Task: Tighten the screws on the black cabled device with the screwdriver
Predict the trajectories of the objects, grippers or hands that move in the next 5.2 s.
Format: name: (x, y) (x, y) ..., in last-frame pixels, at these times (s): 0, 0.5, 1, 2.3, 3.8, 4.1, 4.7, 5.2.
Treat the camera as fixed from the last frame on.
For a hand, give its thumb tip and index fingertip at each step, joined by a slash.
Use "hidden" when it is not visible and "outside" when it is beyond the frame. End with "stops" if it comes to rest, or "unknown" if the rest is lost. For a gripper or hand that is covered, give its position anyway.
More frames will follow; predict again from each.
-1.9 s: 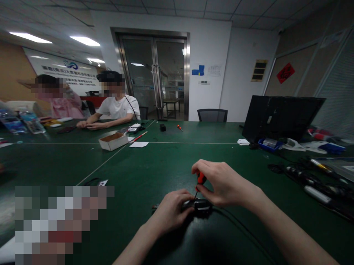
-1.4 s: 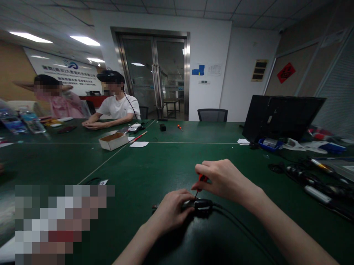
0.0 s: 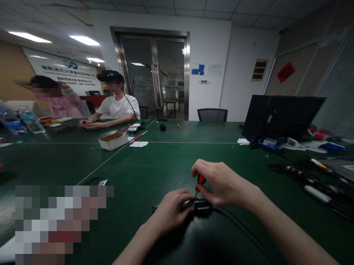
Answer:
orange and black screwdriver: (199, 184) (197, 185) (195, 183) (194, 179) (196, 180) (194, 179) (196, 180) (198, 180)
right hand: (197, 186)/(194, 179) (189, 181)/(196, 175) (194, 181)/(189, 173) (192, 173)/(185, 166) (191, 174)/(193, 166) (194, 172)/(189, 167) (192, 173)/(195, 165) (192, 173)/(196, 169)

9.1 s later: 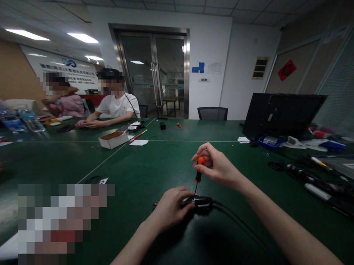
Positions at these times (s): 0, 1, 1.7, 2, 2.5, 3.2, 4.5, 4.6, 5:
right hand: (194, 169)/(198, 158) (195, 168)/(189, 161) (195, 169)/(192, 162) (193, 171)/(195, 165) (192, 170)/(193, 162) (194, 169)/(194, 161) (194, 168)/(197, 156) (193, 169)/(197, 158) (194, 168)/(194, 161)

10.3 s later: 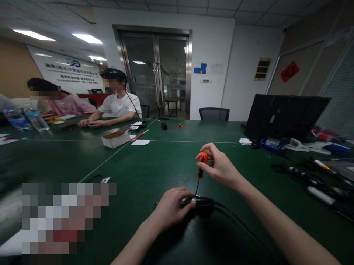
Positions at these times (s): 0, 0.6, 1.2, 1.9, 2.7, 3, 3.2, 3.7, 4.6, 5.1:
orange and black screwdriver: (200, 173) (199, 174) (199, 172) (201, 166) (207, 163) (218, 153) (210, 182) (263, 214) (277, 177) hidden
black cabled device: (191, 203) (191, 204) (191, 203) (191, 203) (190, 203) (191, 203) (193, 203) (239, 206) (301, 188) (297, 185)
right hand: (197, 165)/(200, 155) (195, 167)/(199, 157) (199, 163)/(196, 154) (203, 156)/(202, 148) (210, 153)/(213, 148) (214, 153)/(211, 148) (202, 193)/(202, 185) (253, 220)/(253, 216) (269, 174)/(272, 181) (196, 173)/(196, 166)

